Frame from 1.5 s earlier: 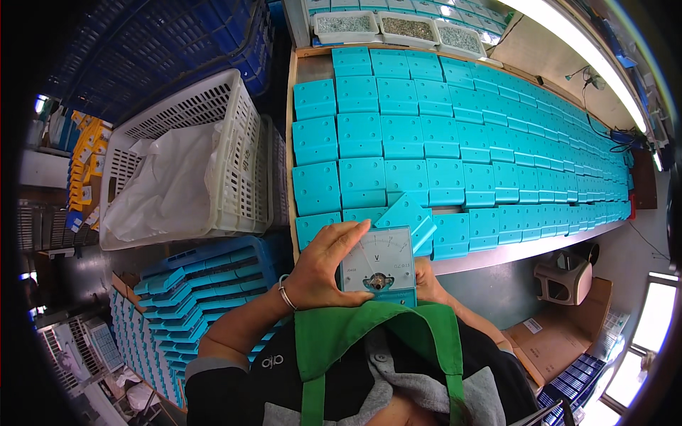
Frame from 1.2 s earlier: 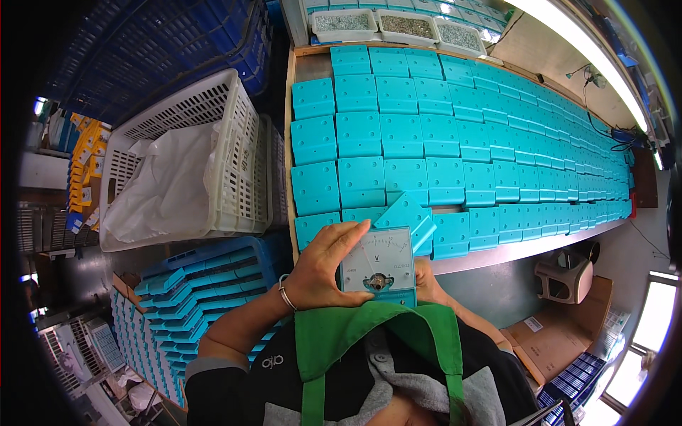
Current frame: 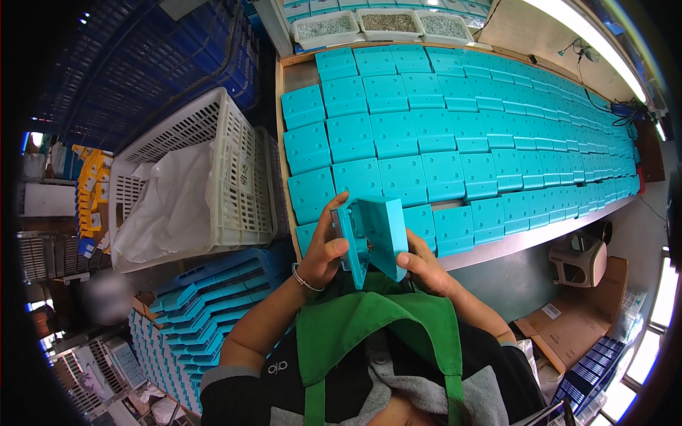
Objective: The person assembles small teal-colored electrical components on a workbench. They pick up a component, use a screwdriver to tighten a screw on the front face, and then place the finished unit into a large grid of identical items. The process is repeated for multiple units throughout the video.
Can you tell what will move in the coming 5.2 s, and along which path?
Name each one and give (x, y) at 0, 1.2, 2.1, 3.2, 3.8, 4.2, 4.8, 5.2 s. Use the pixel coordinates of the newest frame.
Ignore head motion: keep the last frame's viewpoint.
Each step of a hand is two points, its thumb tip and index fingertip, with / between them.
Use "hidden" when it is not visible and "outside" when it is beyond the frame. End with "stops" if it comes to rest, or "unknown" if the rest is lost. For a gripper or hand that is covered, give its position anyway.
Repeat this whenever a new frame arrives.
teal plastic meter housing: (384, 235) (292, 81) (296, 71) hidden hidden hidden hidden hidden
small screwdriver: hidden hidden hidden (525, 267) (574, 235) (594, 223) (613, 222) (624, 215)
left hand: (348, 241)/(348, 194) (272, 70)/(258, 67) (352, 246)/(355, 217) (482, 235)/(502, 220) (561, 222)/(574, 213) (584, 212)/(592, 205) (604, 205)/(609, 195) (615, 198)/(620, 192)
right hand: (397, 257)/(384, 220) (406, 191)/(413, 166) (425, 254)/(409, 227) (530, 235)/(533, 222) (580, 215)/(579, 211) (598, 203)/(594, 198) (615, 204)/(612, 201) (623, 197)/(622, 193)

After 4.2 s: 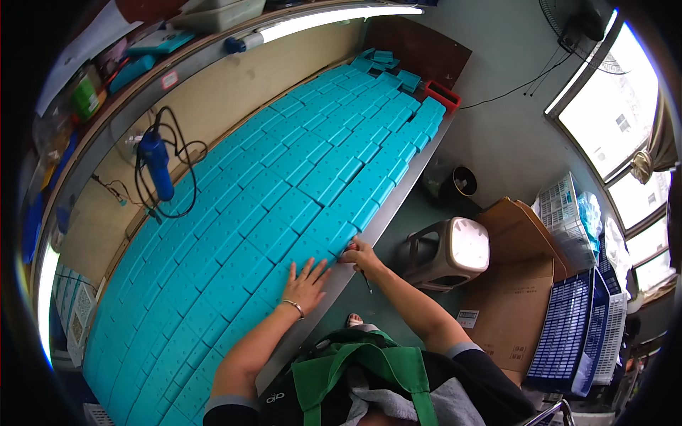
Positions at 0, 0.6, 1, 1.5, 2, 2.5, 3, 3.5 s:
small screwdriver: (367, 280) (425, 212) (446, 168) hidden hidden hidden hidden hidden
left hand: (323, 303)/(329, 278) (374, 229)/(375, 205) (408, 175)/(411, 157) (422, 151)/(426, 136) (417, 153)/(426, 139) unknown
right hand: (345, 257)/(347, 244) (409, 188)/(405, 184) (426, 152)/(422, 146) (427, 124)/(421, 114) (381, 104)/(377, 100) (349, 87)/(345, 81) (409, 88)/(404, 83) (429, 103)/(423, 94)

